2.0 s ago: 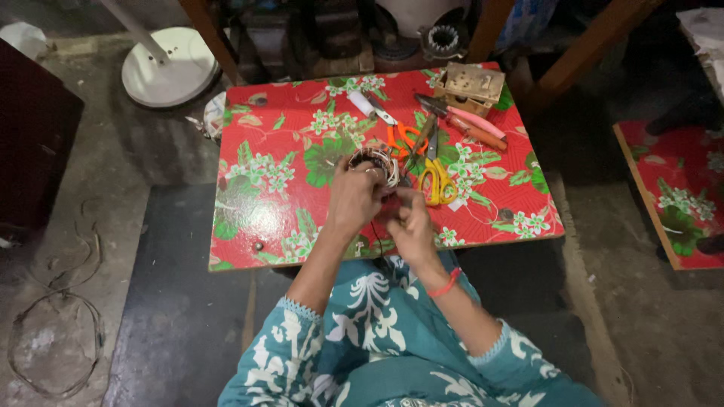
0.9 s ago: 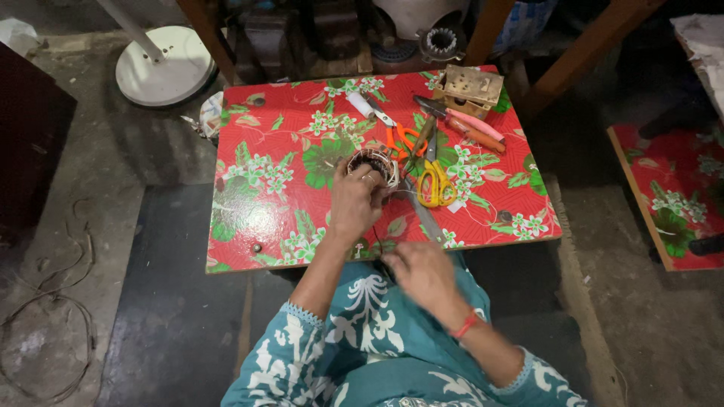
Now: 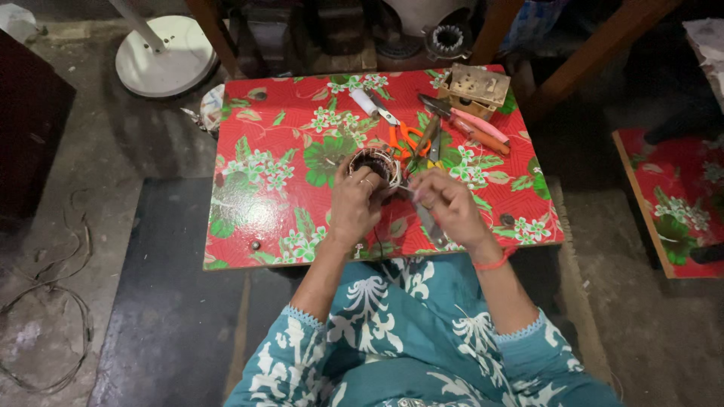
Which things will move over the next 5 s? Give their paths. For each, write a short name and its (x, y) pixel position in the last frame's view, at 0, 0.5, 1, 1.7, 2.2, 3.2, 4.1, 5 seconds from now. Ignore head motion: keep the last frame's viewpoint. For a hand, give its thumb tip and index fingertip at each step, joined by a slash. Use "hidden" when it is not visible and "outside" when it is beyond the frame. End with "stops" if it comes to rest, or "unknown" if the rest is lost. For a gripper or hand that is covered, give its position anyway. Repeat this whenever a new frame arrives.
white binding thread: (405, 189) (377, 169) (393, 168) (393, 183) (389, 186) (392, 187) (393, 186) (398, 198)
left hand: (390, 189)/(385, 188) (382, 194)/(384, 181) (379, 195)/(385, 185) (390, 200)/(387, 185) (392, 198)/(389, 188) (386, 192)/(388, 187) (392, 195)/(390, 184) (386, 203)/(383, 195)
right hand: (419, 190)/(417, 195) (380, 166)/(384, 179) (397, 166)/(397, 162) (404, 184)/(402, 173) (401, 186)/(396, 172) (400, 185)/(399, 174) (400, 186)/(398, 178) (403, 205)/(405, 200)

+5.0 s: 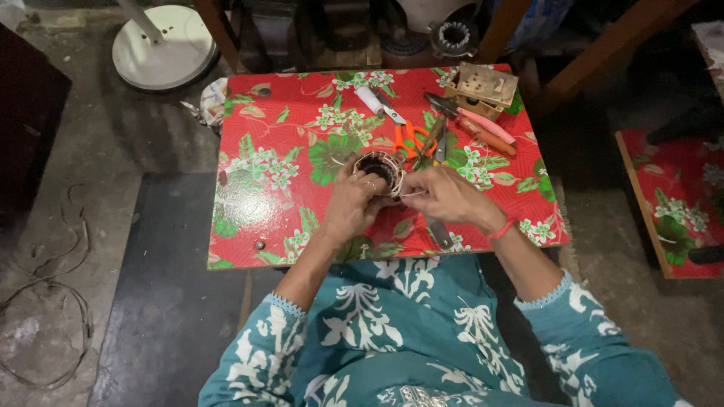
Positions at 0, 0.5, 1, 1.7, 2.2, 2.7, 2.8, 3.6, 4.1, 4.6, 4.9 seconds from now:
white binding thread: (402, 196) (396, 202) (394, 192) (398, 206) (403, 185) (400, 169) (409, 184) (427, 212) (424, 210) stops
right hand: (407, 202)/(409, 197) (402, 218)/(404, 213) (402, 183)/(406, 178) (404, 226)/(408, 224) (405, 184)/(417, 179) (398, 176)/(404, 171) (419, 185)/(418, 180) (485, 153)/(502, 158) (473, 203)/(479, 206) (472, 186)/(484, 184) (465, 191)/(474, 193)

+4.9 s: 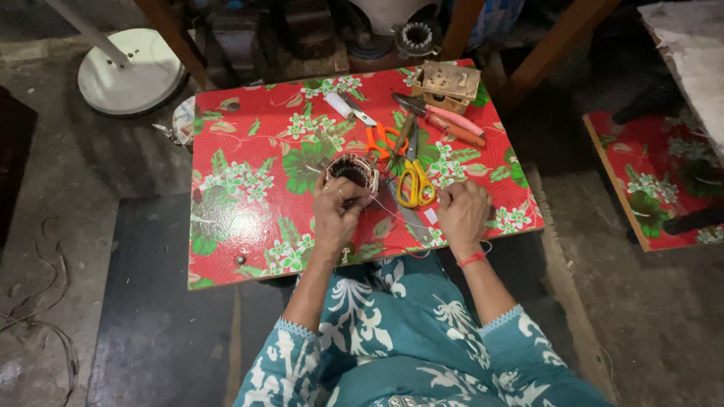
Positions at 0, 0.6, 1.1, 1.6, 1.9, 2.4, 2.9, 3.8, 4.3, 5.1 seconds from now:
white binding thread: (398, 217) (389, 201) (370, 192) (368, 192) (366, 193) (364, 195) (363, 196) (366, 202) stops
left hand: (371, 198)/(365, 195) (356, 185)/(355, 179) (342, 176)/(341, 172) (338, 175)/(337, 172) (339, 175)/(338, 173) (341, 179)/(339, 176) (342, 181)/(339, 179) (347, 189)/(345, 186) (354, 199)/(352, 191) (357, 203)/(354, 193)
right hand: (441, 192)/(449, 193) (440, 189)/(446, 190) (397, 196)/(393, 186) (394, 191)/(392, 189) (390, 197)/(390, 195) (388, 196)/(385, 194) (386, 199)/(388, 198) (390, 200)/(391, 200) (387, 199)/(389, 198) (373, 197)/(372, 174)

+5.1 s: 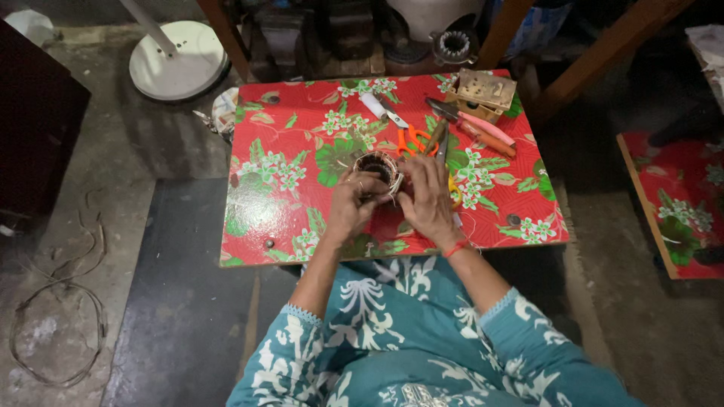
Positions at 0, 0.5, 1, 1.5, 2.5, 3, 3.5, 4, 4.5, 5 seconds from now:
white binding thread: (394, 199) (391, 200) (392, 200) (393, 198) (396, 204) (397, 213) (395, 226) (408, 215) (493, 214) (417, 207)
right hand: (403, 194)/(404, 172) (394, 194)/(377, 185) (391, 188)/(386, 181) (381, 160)/(384, 157) (413, 194)/(413, 193) (411, 198)/(408, 189) (433, 234)/(407, 213) (443, 211)/(421, 210) (617, 241)/(608, 219) (491, 204)/(488, 168)

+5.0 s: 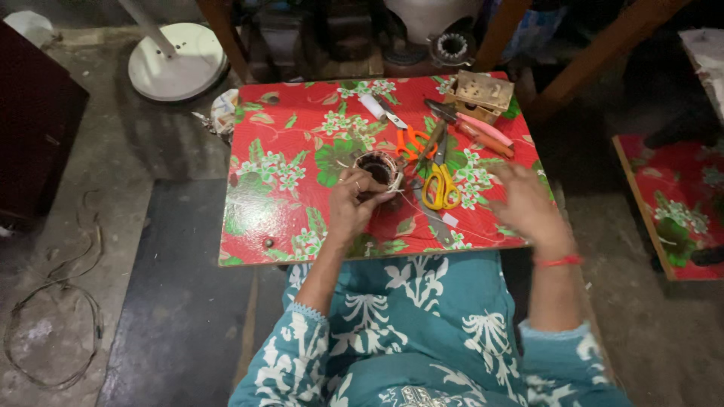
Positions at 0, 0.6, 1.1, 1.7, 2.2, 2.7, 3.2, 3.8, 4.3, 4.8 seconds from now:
white binding thread: (416, 206) (398, 192) (393, 189) (388, 194) (399, 201) (392, 192) (390, 186) (395, 191) (399, 210) (396, 193)
right hand: (490, 204)/(487, 167) (407, 188)/(405, 198) (400, 185)/(398, 184) (395, 194)/(401, 190) (409, 211)/(414, 209) (397, 194)/(399, 185) (401, 184)/(401, 176) (402, 196)/(409, 192) (407, 222)/(413, 219) (404, 194)/(410, 190)

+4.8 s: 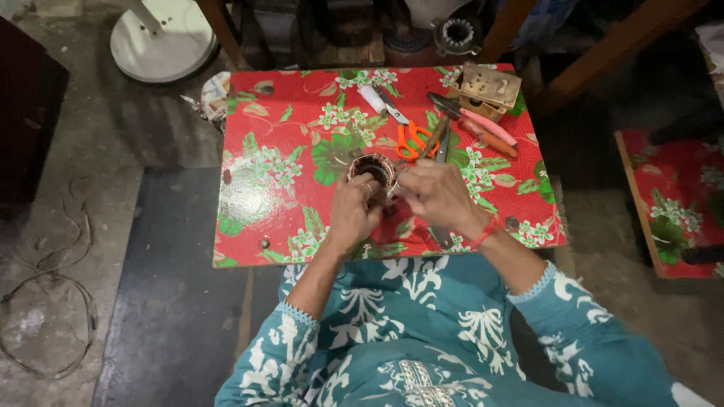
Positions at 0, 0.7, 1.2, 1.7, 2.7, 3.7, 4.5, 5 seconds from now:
white binding thread: (395, 192) (392, 208) (400, 207) (413, 234) (422, 222) (394, 209) (394, 214) (397, 214)
right hand: (403, 193)/(410, 189) (390, 214)/(403, 224) (388, 263)/(393, 260) (505, 237)/(500, 253) (467, 178)/(468, 175) (409, 209)/(405, 205) (403, 199)/(402, 196) (401, 193)/(399, 189)

